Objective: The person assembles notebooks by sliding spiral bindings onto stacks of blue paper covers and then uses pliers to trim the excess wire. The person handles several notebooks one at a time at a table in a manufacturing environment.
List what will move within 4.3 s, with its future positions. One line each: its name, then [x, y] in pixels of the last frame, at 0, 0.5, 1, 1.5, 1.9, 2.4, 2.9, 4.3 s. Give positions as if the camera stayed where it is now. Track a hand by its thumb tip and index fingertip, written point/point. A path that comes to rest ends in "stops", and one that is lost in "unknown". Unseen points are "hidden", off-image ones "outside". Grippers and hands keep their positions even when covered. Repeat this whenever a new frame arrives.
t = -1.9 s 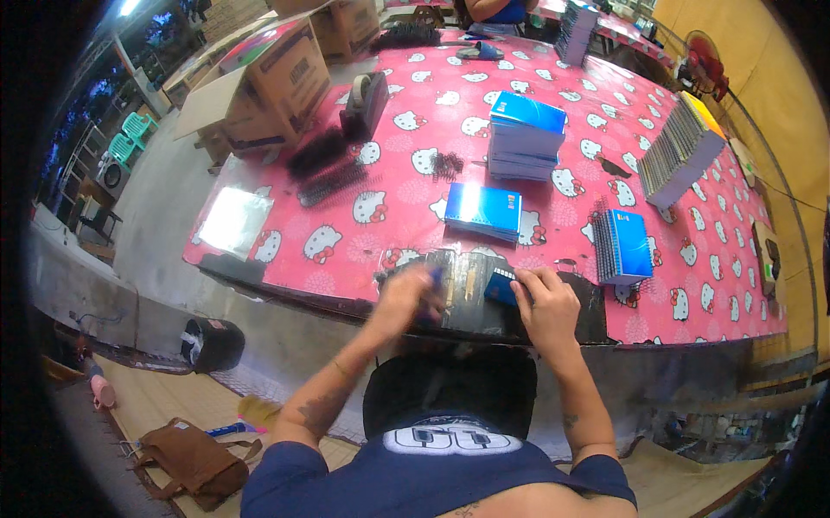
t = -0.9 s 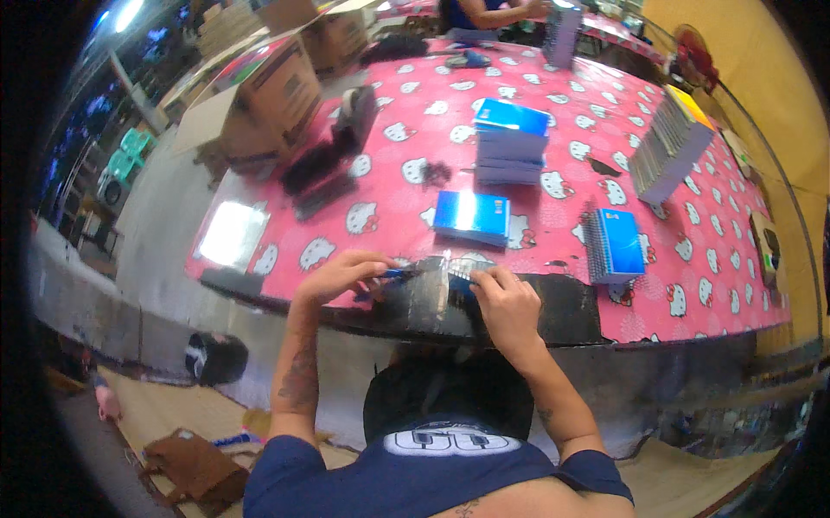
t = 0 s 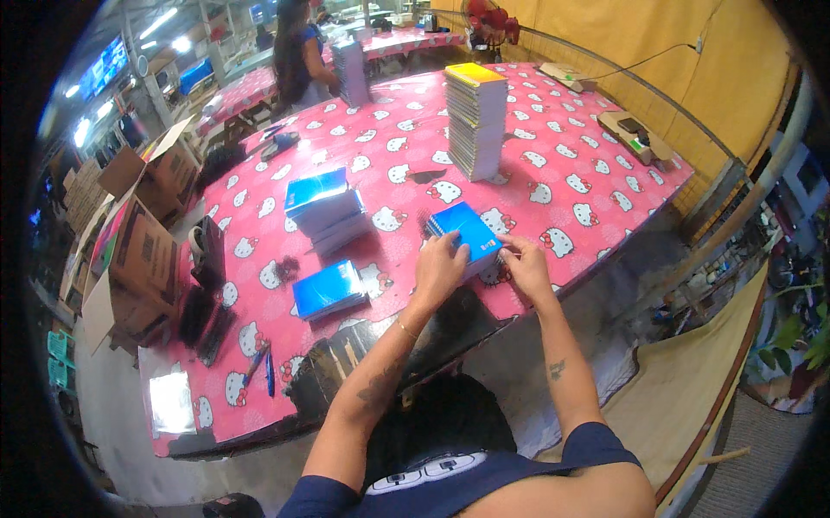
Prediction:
blue notebook: [328, 287] [328, 287] [335, 282] [391, 332] [400, 332] [393, 334] [391, 336] [396, 344]
black spiral wire coil: hidden hidden hidden hidden hidden [221, 334] [319, 343] [363, 341]
left hand: [464, 246]/[454, 228] [438, 243]/[427, 227] [333, 317]/[334, 300] [372, 338]/[377, 316] [286, 313]/[269, 296] [244, 324]/[238, 325] [322, 351]/[320, 333] [402, 372]/[359, 343]
right hand: [501, 253]/[499, 237] [491, 245]/[493, 226] [445, 325]/[437, 307] [396, 342]/[396, 309] [410, 331]/[409, 323] [402, 334]/[396, 322] [401, 340]/[393, 328] [402, 347]/[393, 337]

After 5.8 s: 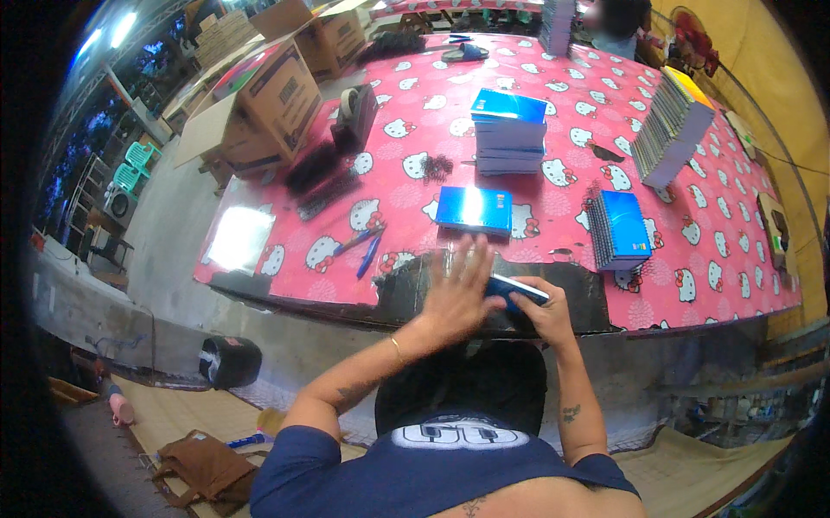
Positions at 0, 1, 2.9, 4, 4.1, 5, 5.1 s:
blue-handled pliers: [366, 245] [366, 245] [418, 268] [448, 275] [401, 268] [365, 258] [365, 258]
blue notebook: [514, 290] [514, 298] [500, 275] [512, 273] [561, 251] [616, 230] [610, 228]
black spiral wire coil: [490, 273] [508, 287] hidden hidden hidden hidden hidden
left hand: [502, 304]/[490, 261] [510, 316]/[504, 270] [415, 268]/[414, 251] [438, 285]/[446, 266] [407, 274]/[409, 254] [468, 231]/[473, 210] [462, 232]/[469, 214]
right hand: [513, 298]/[511, 285] [508, 306]/[504, 286] [510, 273]/[511, 261] [529, 261]/[532, 252] [582, 230]/[585, 224] [591, 203]/[612, 195] [588, 201]/[611, 188]

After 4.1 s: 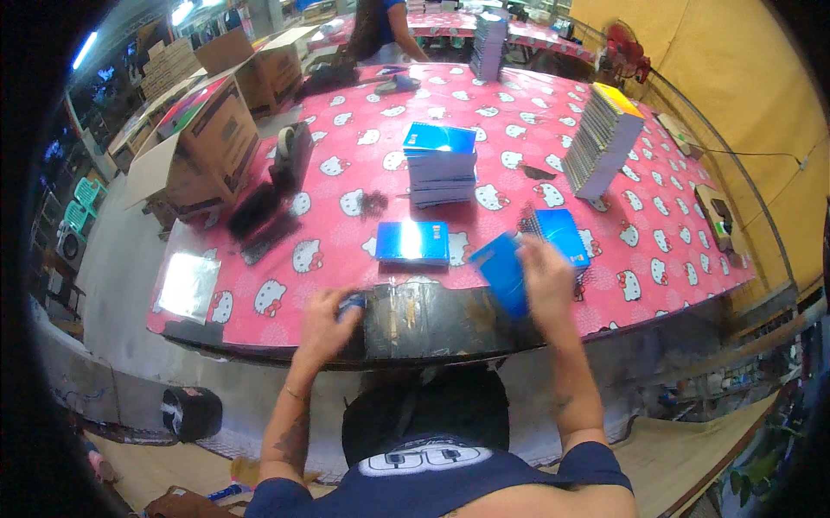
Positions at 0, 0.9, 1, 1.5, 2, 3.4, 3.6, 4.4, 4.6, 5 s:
blue-handled pliers: [350, 304] [315, 297] stops
blue notebook: [504, 273] [557, 246] [551, 245] [567, 243] stops
blue notebook: [414, 241] [422, 241] [414, 242] [453, 308] [452, 305] [447, 319] [449, 318] [452, 318] [456, 321] [459, 323]
black spiral wire coil: hidden hidden hidden hidden hidden [409, 306] [411, 304] [427, 293] [432, 298] [449, 316]
left hand: [357, 311]/[357, 290] [412, 263]/[415, 242] [406, 265]/[412, 246] [441, 317]/[427, 278] [352, 259]/[353, 253] [414, 316]/[415, 298] [420, 316]/[414, 302] [451, 348]/[429, 296] [450, 341]/[429, 292] [442, 321]/[438, 305]
right hand: [523, 251]/[525, 246] [530, 223]/[550, 213] [527, 222]/[549, 206] [472, 309]/[482, 292] [466, 310]/[462, 297] [461, 324]/[455, 311] [461, 323]/[456, 310] [457, 323]/[453, 306] [453, 324]/[449, 307] [453, 328]/[446, 314]

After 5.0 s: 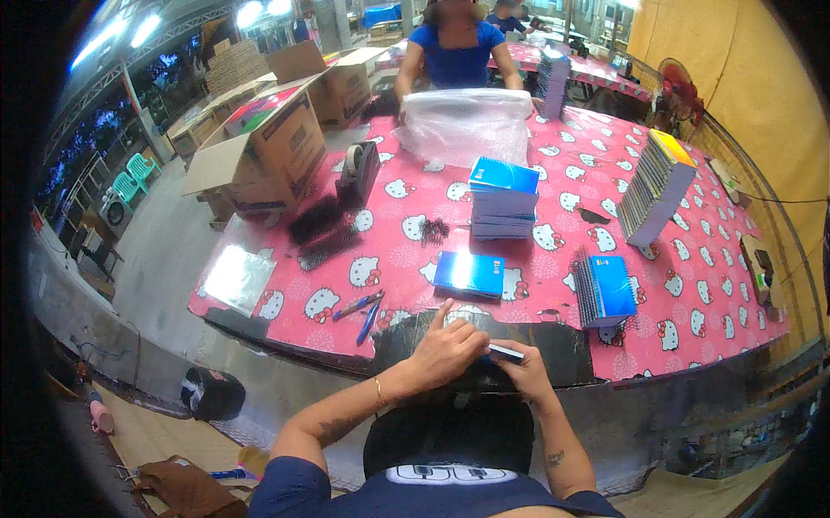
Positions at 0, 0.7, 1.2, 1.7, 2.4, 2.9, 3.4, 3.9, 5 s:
blue-handled pliers: [364, 312] [364, 312] [364, 312] [364, 312] [364, 312] [398, 320] [455, 355] [382, 309] [372, 316]
blue notebook: [499, 354] [487, 349] [493, 332] [488, 340] [489, 334] [481, 333] [480, 335] [523, 330] [612, 285]
black spiral wire coil: [490, 346] [486, 341] [500, 325] hidden hidden hidden hidden hidden hidden
left hand: [483, 350]/[482, 334] [504, 388]/[494, 340] [518, 390]/[507, 338] [483, 340]/[492, 326] [486, 341]/[487, 310] [401, 325]/[404, 314] [451, 341]/[462, 341] [391, 321]/[388, 297] [531, 299]/[530, 284]
right hand: [492, 358]/[488, 344] [494, 359]/[489, 343] [505, 352]/[506, 331] [500, 341]/[498, 327] [494, 338]/[497, 323] [492, 331]/[496, 322] [490, 332]/[493, 323] [534, 339]/[531, 323] [621, 296]/[631, 280]

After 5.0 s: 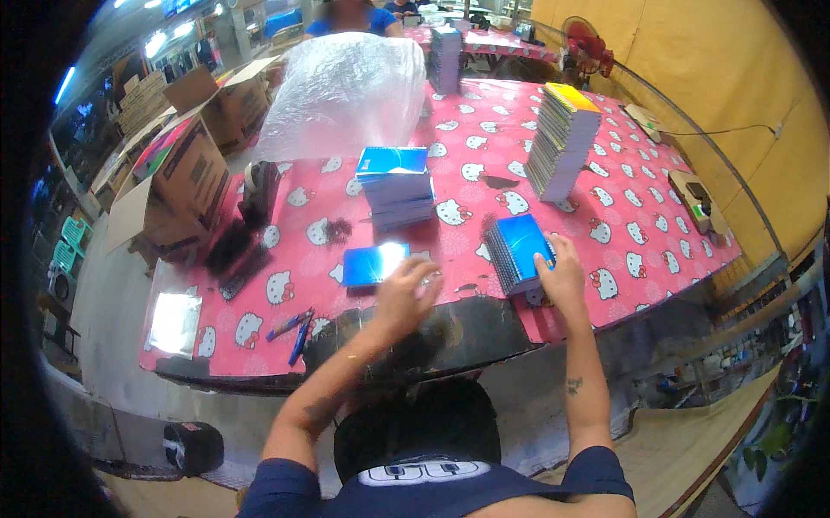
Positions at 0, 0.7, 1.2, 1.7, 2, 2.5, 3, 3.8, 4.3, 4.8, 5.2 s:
blue notebook: [376, 264] [441, 334] [419, 332] [425, 335] [425, 336] [421, 335] [423, 334] [424, 335] [426, 330] [431, 329] [427, 336]
black spiral wire coil: hidden hidden [236, 276] [364, 320] [297, 309] [355, 333] [365, 325] [380, 324] [389, 307] [400, 307] [409, 329]
left hand: [440, 280]/[436, 264] [399, 329]/[407, 309] [257, 265]/[253, 259] [368, 333]/[364, 312] [323, 321]/[313, 307] [366, 344]/[364, 330] [369, 332]/[368, 324] [383, 336]/[383, 319] [413, 356]/[385, 310] [423, 353]/[391, 301] [440, 363]/[411, 311]
right hand: [538, 255]/[546, 237] [437, 336]/[444, 317] [433, 335]/[437, 321] [432, 342]/[424, 330] [433, 340]/[425, 328] [433, 342]/[425, 328] [432, 340]/[425, 328] [431, 340]/[424, 328] [429, 336]/[424, 321] [427, 336]/[423, 319] [424, 341]/[417, 324]

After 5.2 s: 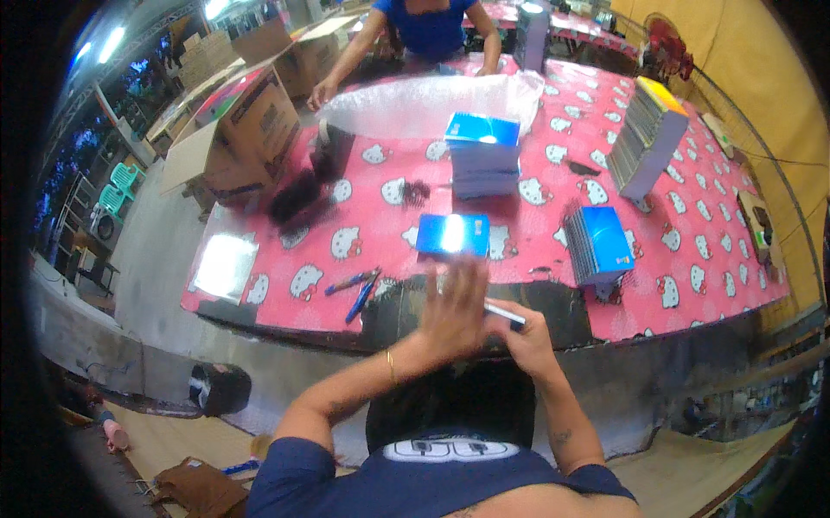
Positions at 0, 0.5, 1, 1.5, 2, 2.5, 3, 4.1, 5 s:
blue-handled pliers: [359, 289] [359, 289] [359, 289] [359, 289] [417, 314] [462, 291] [351, 288] [331, 286] [331, 286]
blue notebook: [495, 313] [507, 315] [495, 304] [486, 300] [487, 289] [486, 289] [611, 232] [599, 237] [599, 237]
blue notebook: [454, 234] [454, 234] [454, 234] [454, 234] [454, 234] [454, 234] [454, 234] [464, 237] [503, 301]
black spiral wire coil: [482, 303] [501, 308] [503, 307] hidden hidden hidden hidden hidden hidden
left hand: [506, 343]/[490, 285] [514, 354]/[505, 299] [508, 344]/[494, 299] [472, 298]/[471, 274] [413, 290]/[421, 285] [465, 296]/[472, 293] [355, 287]/[350, 269] [463, 263]/[472, 241] [438, 241]/[441, 225]
right hand: [493, 318]/[490, 299] [500, 321]/[494, 302] [492, 316]/[493, 294] [507, 300]/[505, 287] [504, 291]/[506, 279] [503, 290]/[505, 279] [626, 223]/[632, 210] [517, 295]/[529, 268] [514, 307]/[526, 296]

